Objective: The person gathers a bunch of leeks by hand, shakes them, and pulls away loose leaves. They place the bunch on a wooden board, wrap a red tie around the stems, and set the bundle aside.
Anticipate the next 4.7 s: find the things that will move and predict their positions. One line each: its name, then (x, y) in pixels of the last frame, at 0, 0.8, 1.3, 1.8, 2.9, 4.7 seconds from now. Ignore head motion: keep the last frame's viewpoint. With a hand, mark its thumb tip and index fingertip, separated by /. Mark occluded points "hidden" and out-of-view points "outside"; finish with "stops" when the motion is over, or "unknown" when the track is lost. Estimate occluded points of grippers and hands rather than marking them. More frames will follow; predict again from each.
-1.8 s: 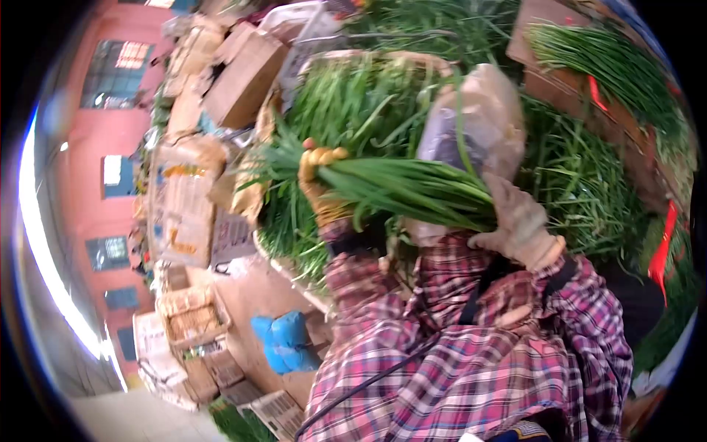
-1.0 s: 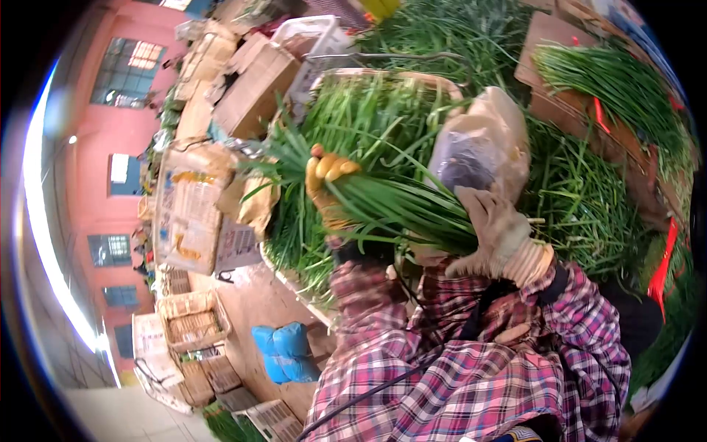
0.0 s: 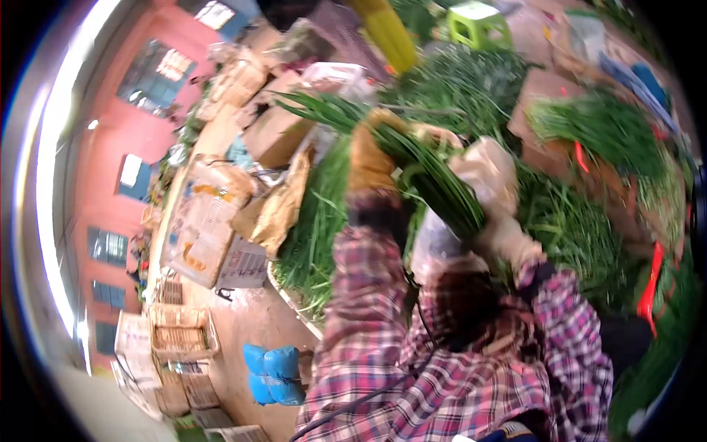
bunch of green leeks: (411, 160) (540, 143) (507, 126) (533, 130) (579, 159) (604, 202)
left hand: (387, 113)/(391, 118) (509, 183)/(506, 176) (523, 139)/(531, 122) (561, 182)/(560, 170) (587, 221)/(589, 206) (594, 243)/(596, 222)
right hand: (462, 235)/(466, 203) (534, 190)/(526, 169) (530, 202)/(538, 169) (521, 231)/(525, 206) (549, 35)/(577, 16) (550, 104)/(546, 97)

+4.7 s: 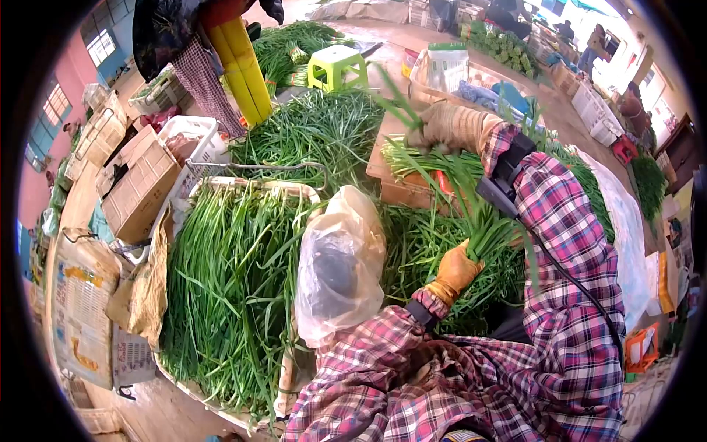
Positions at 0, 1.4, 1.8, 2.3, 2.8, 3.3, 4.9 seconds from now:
bunch of green leeks: (481, 221) (458, 163) (432, 204) (421, 202) (427, 206) (434, 208) (435, 217)
left hand: (480, 258)/(476, 241) (457, 239)/(456, 228) (433, 247)/(437, 233) (425, 252)/(423, 237) (431, 253)/(429, 233) (442, 257)/(442, 234) (439, 275)/(443, 244)
right hand: (422, 147)/(417, 141) (405, 225)/(388, 186) (499, 175)/(492, 165) (497, 122)/(494, 132) (509, 129)/(502, 135) (490, 113)/(485, 113) (468, 116)/(461, 115)

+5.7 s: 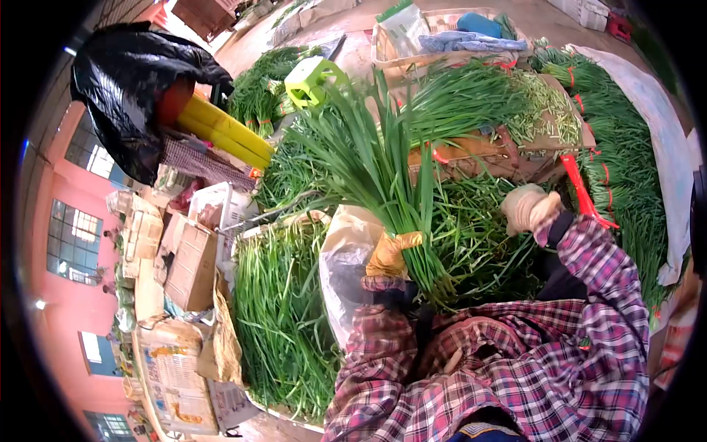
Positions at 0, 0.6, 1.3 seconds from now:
bunch of green leeks: (392, 193) (358, 199) (362, 211)
left hand: (416, 236)/(416, 218) (369, 197)/(375, 185) (318, 186)/(320, 173)
right hand: (500, 222)/(499, 205) (422, 273)/(420, 247) (480, 215)/(471, 209)

